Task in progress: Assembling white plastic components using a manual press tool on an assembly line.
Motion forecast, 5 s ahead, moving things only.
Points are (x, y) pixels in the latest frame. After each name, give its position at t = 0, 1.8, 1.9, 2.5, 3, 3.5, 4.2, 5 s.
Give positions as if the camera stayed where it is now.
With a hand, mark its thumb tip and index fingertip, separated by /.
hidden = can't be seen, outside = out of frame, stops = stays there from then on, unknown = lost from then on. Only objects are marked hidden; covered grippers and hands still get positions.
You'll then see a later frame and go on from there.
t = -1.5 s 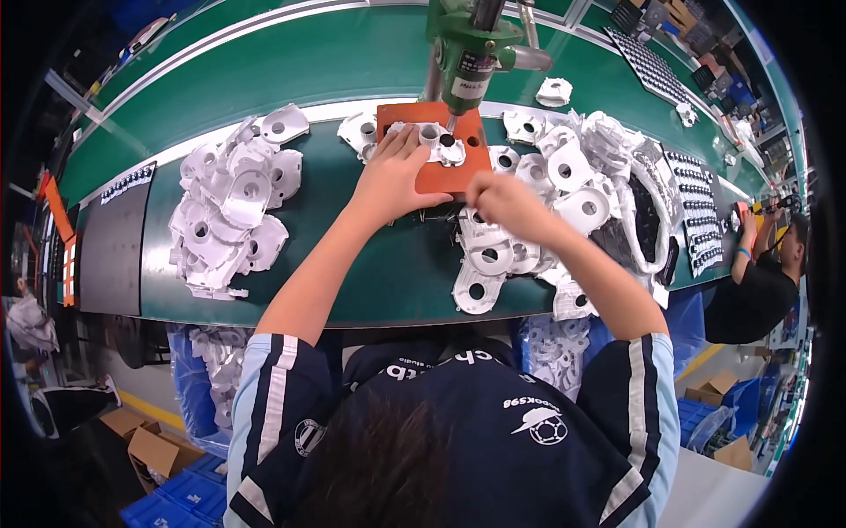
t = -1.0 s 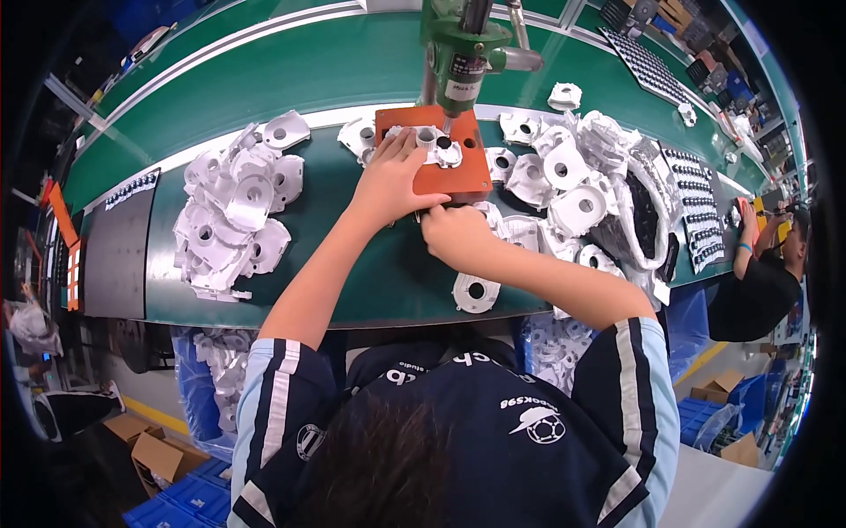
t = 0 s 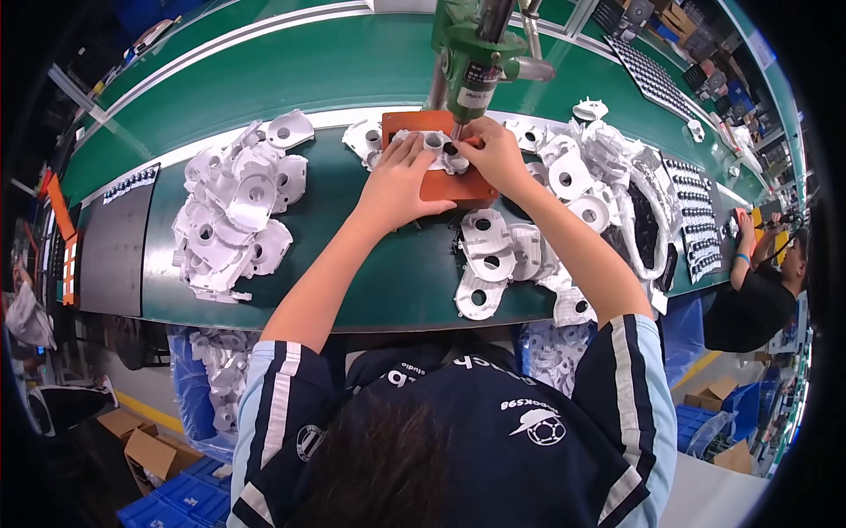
white plastic assembly: (432, 149) (457, 145) (466, 147) (366, 76) (527, 100) stops
white plastic housing: (364, 140) (364, 140) (364, 140) (364, 140) (369, 158) (442, 191) (459, 206) (444, 156)
white plastic cover plate: hidden hidden hidden hidden (603, 144) (456, 218) (452, 245) hidden
metal press lever: (531, 30) (627, 58) (585, 30) (535, 35) stops
left hand: (447, 202)/(436, 148) (439, 156)/(435, 123) (443, 151)/(442, 121) (360, 94)/(347, 71) (361, 171)/(365, 148) (413, 182)/(443, 175) (419, 219)/(430, 206) (413, 178)/(407, 169)
right hand: (456, 140)/(460, 131) (691, 56)/(688, 26) unknown

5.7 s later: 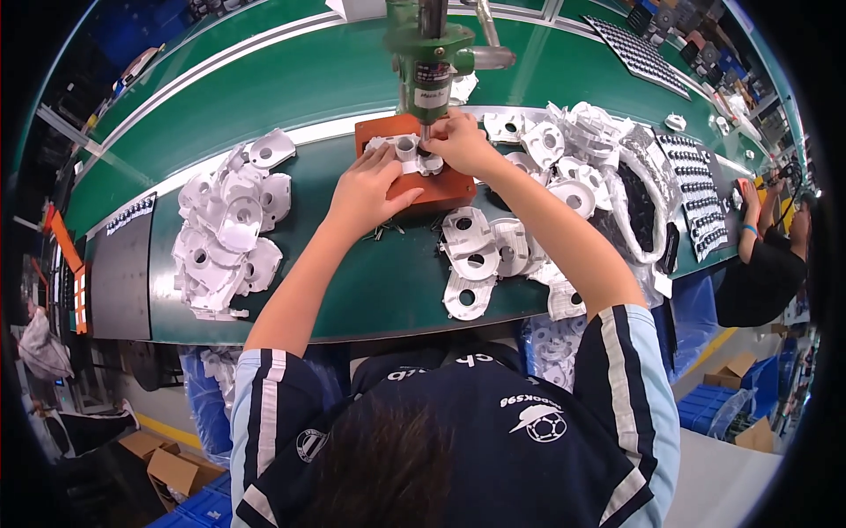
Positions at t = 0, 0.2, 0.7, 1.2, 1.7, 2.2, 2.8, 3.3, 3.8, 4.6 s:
white plastic housing: (403, 153) (401, 154) (401, 157) (398, 159) (393, 158) (389, 156) (394, 152) (393, 148) (387, 150) (327, 79)
metal press lever: (486, 22) (486, 22) (486, 22) (486, 22) (486, 22) (486, 22) (486, 22) (494, 16) (531, 137) outside
left hand: (414, 189)/(393, 173) (408, 181)/(394, 169) (383, 173)/(395, 161) (386, 172)/(394, 163) (388, 172)/(393, 162) (388, 174)/(395, 164) (394, 177)/(397, 161) (403, 182)/(396, 170) (395, 180)/(388, 164) (320, 103)/(314, 88)
right hand: (424, 149)/(426, 136) (431, 144)/(443, 116) (389, 241)/(390, 235) (396, 238)/(396, 233) (447, 198)/(444, 193) (428, 139)/(435, 128) (439, 172)/(429, 145) outside (533, 286)/(558, 278) (606, 107)/(611, 113)

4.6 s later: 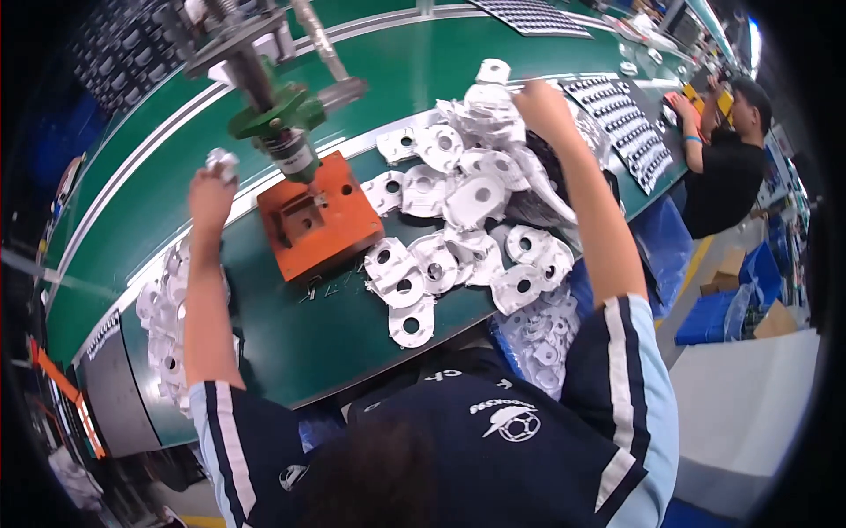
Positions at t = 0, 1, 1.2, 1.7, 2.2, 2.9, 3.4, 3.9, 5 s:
white plastic housing: (222, 164) (94, 289) stops
white plastic housing: hidden hidden hidden (183, 373) (174, 364) (291, 283) (341, 264) (323, 280) (326, 197)
white plastic cover plate: hidden (484, 108) (493, 108) (540, 135) (461, 202) (332, 242) (344, 253) hidden hidden
left hand: (232, 180)/(222, 167) (223, 364)/(201, 357) (228, 371)/(209, 375) (189, 363)/(183, 368) (178, 364)/(155, 362) (297, 306)/(279, 285) (360, 302)/(346, 291) (329, 310)/(321, 304) (324, 220)/(322, 209)
right hand: (497, 89)/(506, 92) (496, 127)/(486, 107) (511, 100)/(508, 89) (547, 134)/(532, 117) (467, 161)/(462, 163) (331, 241)/(319, 204) (342, 263)/(327, 219) (560, 139)/(564, 133) (566, 160)/(567, 158)

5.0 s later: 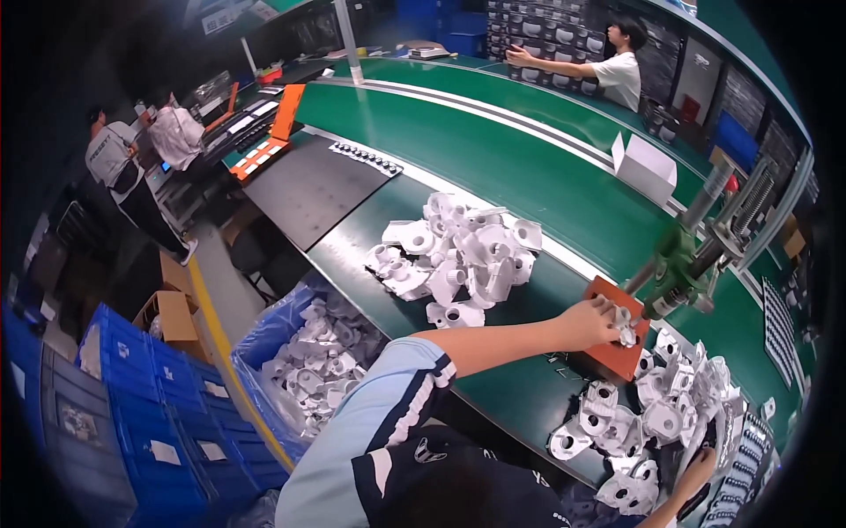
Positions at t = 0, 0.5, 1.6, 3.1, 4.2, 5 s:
left hand: (605, 333)/(611, 327) (601, 366)/(614, 326) (594, 366)/(609, 318) (603, 347)/(607, 314) (604, 354)/(618, 321) (603, 355)/(614, 320)
right hand: (704, 454)/(705, 453) (696, 385)/(699, 376) (623, 337)/(627, 329) (637, 342)/(637, 338) (635, 328)/(637, 328) (626, 357)/(632, 332)

